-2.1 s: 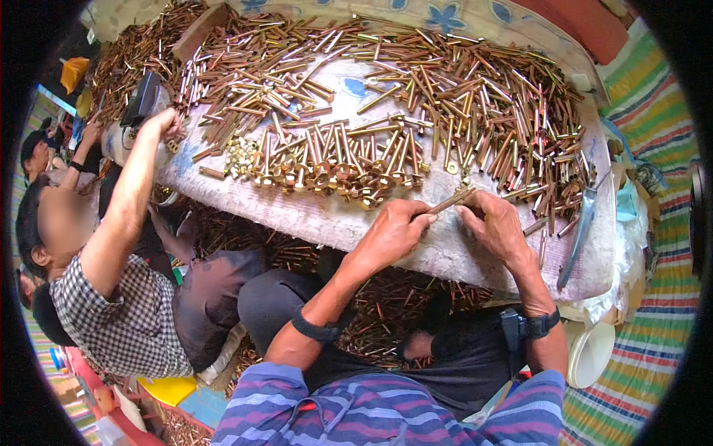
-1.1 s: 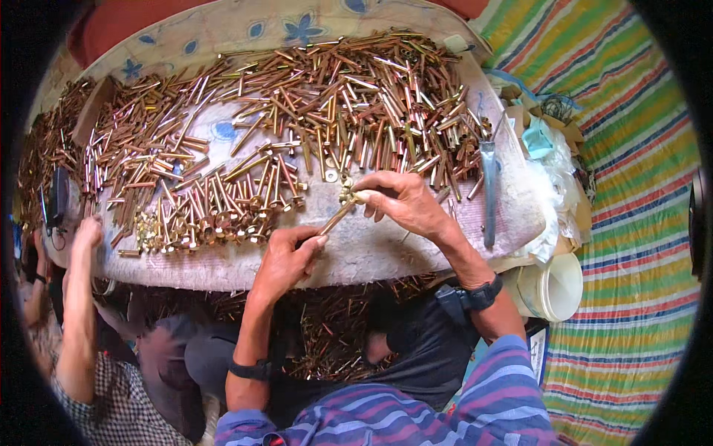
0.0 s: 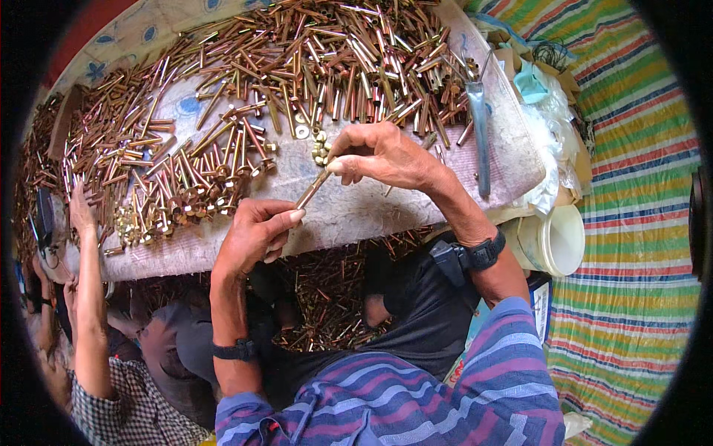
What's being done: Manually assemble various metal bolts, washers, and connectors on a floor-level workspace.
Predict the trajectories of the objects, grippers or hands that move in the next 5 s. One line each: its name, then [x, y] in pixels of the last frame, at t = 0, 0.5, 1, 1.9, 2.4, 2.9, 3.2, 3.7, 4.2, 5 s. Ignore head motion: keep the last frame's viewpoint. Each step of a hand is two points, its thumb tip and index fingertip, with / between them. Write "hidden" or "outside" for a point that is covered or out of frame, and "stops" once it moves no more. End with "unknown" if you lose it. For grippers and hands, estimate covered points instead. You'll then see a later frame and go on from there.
brass sleeve anchor bolt: [313, 188] [312, 195] [317, 198] [315, 200] [322, 207] [333, 216] [351, 245] hidden hidden hidden
bunch of small brass cone nuts: [320, 148] [320, 148] [320, 148] [320, 148] [320, 148] [320, 148] [320, 156] [321, 156] [319, 175] [318, 186]
left hand: [299, 214]/[302, 221] [299, 216]/[301, 221] [301, 217]/[302, 219] [305, 221]/[303, 223] [308, 228]/[307, 229] [319, 239]/[318, 238] [340, 266]/[334, 256] [345, 275]/[331, 264] [348, 277]/[334, 271] [365, 286]/[347, 272]
right hand: [336, 169]/[333, 163] [334, 178]/[354, 178] [334, 179]/[358, 191] [334, 176]/[360, 192] [339, 189]/[354, 192] [329, 141]/[341, 144] [318, 135]/[339, 128] [318, 132]/[339, 128] [325, 159]/[345, 152] [284, 157]/[295, 144]

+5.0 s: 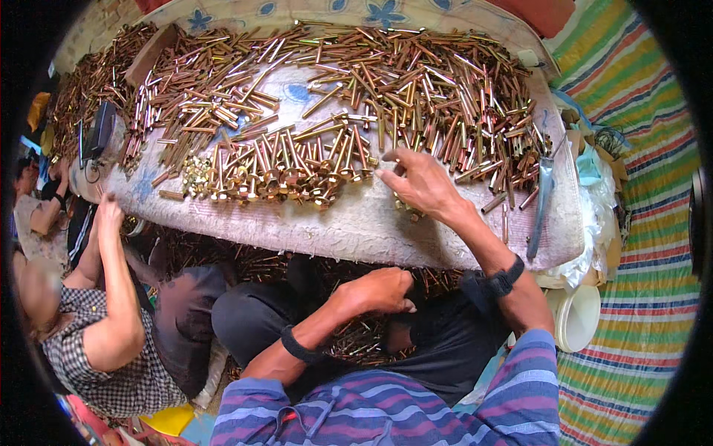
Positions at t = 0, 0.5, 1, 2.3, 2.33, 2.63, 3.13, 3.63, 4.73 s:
gold flange-head bolt: [361, 151] [361, 151] [377, 158] [385, 201] [385, 200] [389, 203] [401, 211] [415, 226] [468, 193]
brass sleeve tube: hidden hidden hidden [440, 158] [437, 158] [431, 173] [438, 189] [431, 205] [483, 177]
left hand: [411, 308]/[397, 292] [397, 242]/[389, 244] [384, 209]/[392, 212] [390, 215]/[388, 225] [391, 215]/[388, 225] [391, 221]/[387, 231] [390, 228]/[388, 221] [414, 239]/[409, 243] [391, 212]/[386, 198]
right hand: [383, 172]/[392, 164] [377, 175]/[394, 163] [392, 177]/[398, 178] [465, 174]/[465, 170] [464, 172]/[463, 168] [458, 175]/[454, 170] [463, 176]/[457, 176] [431, 201]/[431, 214] [485, 169]/[479, 177]

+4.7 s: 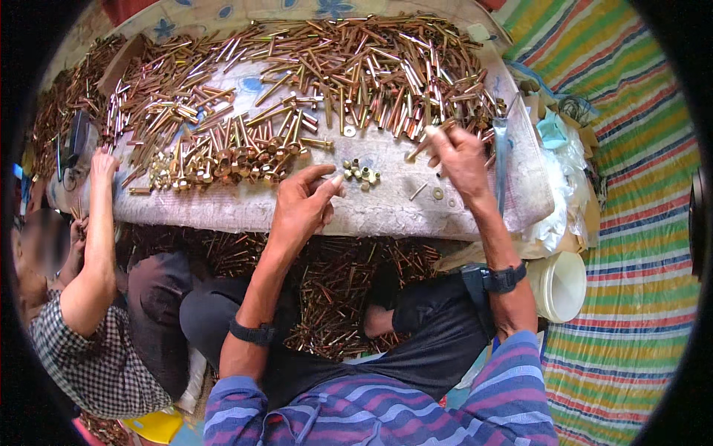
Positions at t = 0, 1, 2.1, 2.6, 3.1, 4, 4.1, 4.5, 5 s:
gold flange-head bolt: [414, 154] [408, 166] [390, 185] [370, 199] [379, 209] [513, 252] [507, 256] hidden hidden
brass sleeve tube: [431, 138] [413, 146] [401, 162] [380, 181] [390, 184] [537, 255] [531, 259] hidden hidden
left hand: [338, 180]/[335, 170] [343, 186]/[341, 175] [374, 202]/[368, 174] [372, 205]/[375, 205] [377, 224]/[383, 226] [332, 196]/[331, 192] [332, 196]/[331, 192] [325, 198]/[325, 190] [326, 201]/[325, 193]
right hand: [431, 130]/[428, 140] [407, 152]/[415, 162] [389, 174]/[398, 173] [375, 193]/[384, 186] [383, 194]/[386, 202] [540, 252]/[529, 261] [532, 255]/[521, 263] [468, 258]/[465, 255] [437, 244]/[435, 241]

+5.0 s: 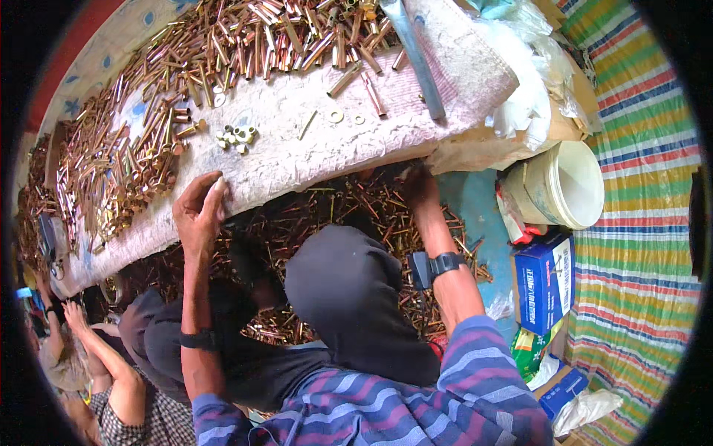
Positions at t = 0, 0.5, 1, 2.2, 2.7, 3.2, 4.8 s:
gold flange-head bolt: hidden hidden [405, 199] [299, 127] [303, 119] stops
brass sleeve tube: hidden hidden [438, 180] [301, 111] [307, 100] stops
hand rake with blue-grey handle: [410, 36] [410, 36] [410, 36] [407, 31] [334, 36] [334, 2] [310, 85]
left hand: [220, 185]/[220, 175] [219, 188]/[220, 177] [224, 186]/[224, 170] [301, 133]/[309, 127] [306, 127]/[310, 123] [304, 125]/[306, 114] [303, 125]/[309, 116]
right hand: [408, 172]/[407, 170] [412, 173]/[411, 162] [433, 178]/[421, 189] [414, 65]/[426, 48] [385, 82]/[380, 57] [376, 89]/[376, 30] [384, 122]/[361, 73]

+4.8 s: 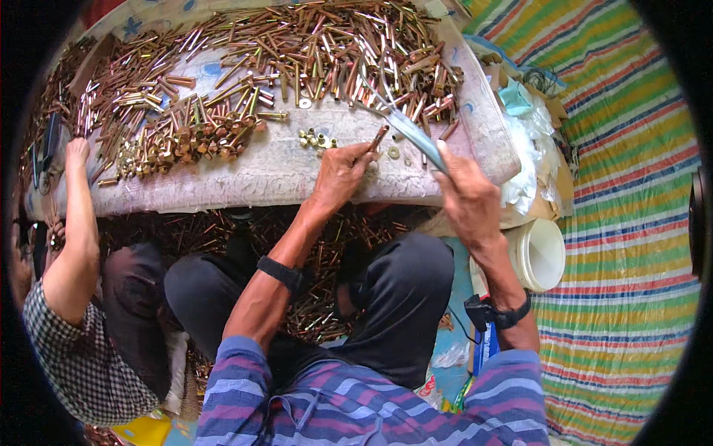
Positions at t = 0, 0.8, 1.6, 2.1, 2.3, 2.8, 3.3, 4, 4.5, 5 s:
gold flange-head bolt: [372, 148] [371, 148] [371, 150] [366, 152] [366, 149] [366, 150] [358, 152] [359, 154] [364, 156] [367, 147]
brass sleeve tube: [379, 137] [379, 136] [378, 139] [372, 141] [372, 137] [373, 137] [360, 139] [361, 147] [365, 150] [370, 139]
hand rake with blue-grey handle: [411, 132] [418, 134] [430, 130] [409, 148] [404, 162] [440, 137] [552, 137] [513, 130] [523, 163] [523, 163]
left hand: [372, 154]/[375, 148] [373, 155]/[373, 149] [370, 157]/[369, 153] [371, 155]/[369, 153] [369, 158]/[366, 158] [368, 156]/[367, 154] [361, 158]/[358, 156] [365, 160]/[366, 157] stops
right hand: [445, 173]/[447, 139] [437, 176]/[442, 143] [438, 180]/[445, 148] [433, 188]/[436, 156] [432, 190]/[435, 159] [448, 179]/[457, 151] [534, 159]/[538, 154] [509, 153]/[512, 142] [525, 142]/[527, 133] [376, 146]/[373, 132]

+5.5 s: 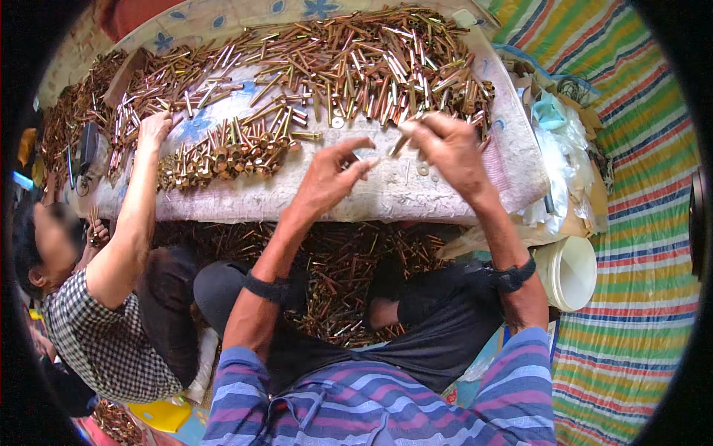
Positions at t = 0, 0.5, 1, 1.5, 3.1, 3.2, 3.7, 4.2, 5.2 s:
gold flange-head bolt: [397, 149] [397, 161] [357, 163] [298, 152] [330, 185] [331, 185] [323, 186] [326, 192] [321, 194]
brass sleeve tube: [407, 135] [402, 144] [362, 145] [302, 132] [341, 174] [341, 174] [337, 177] [339, 185] [334, 184]
small brass cone nut: hidden hidden hidden [374, 163] [358, 155] [357, 154] [355, 163] [358, 175] hidden
left hand: [370, 162]/[371, 143] [328, 152]/[327, 139] [355, 173]/[359, 168] [302, 162]/[304, 162] [324, 196]/[325, 186] [323, 197]/[325, 185] [314, 200]/[319, 189] [318, 202]/[325, 190] [319, 203]/[321, 193]
right hand: [408, 129]/[408, 135] [395, 144]/[398, 157] [359, 151]/[359, 163] [378, 171]/[377, 157] [365, 158]/[358, 149] [364, 159]/[357, 148] [359, 167]/[357, 164] [361, 176]/[373, 180] [347, 166]/[360, 178]

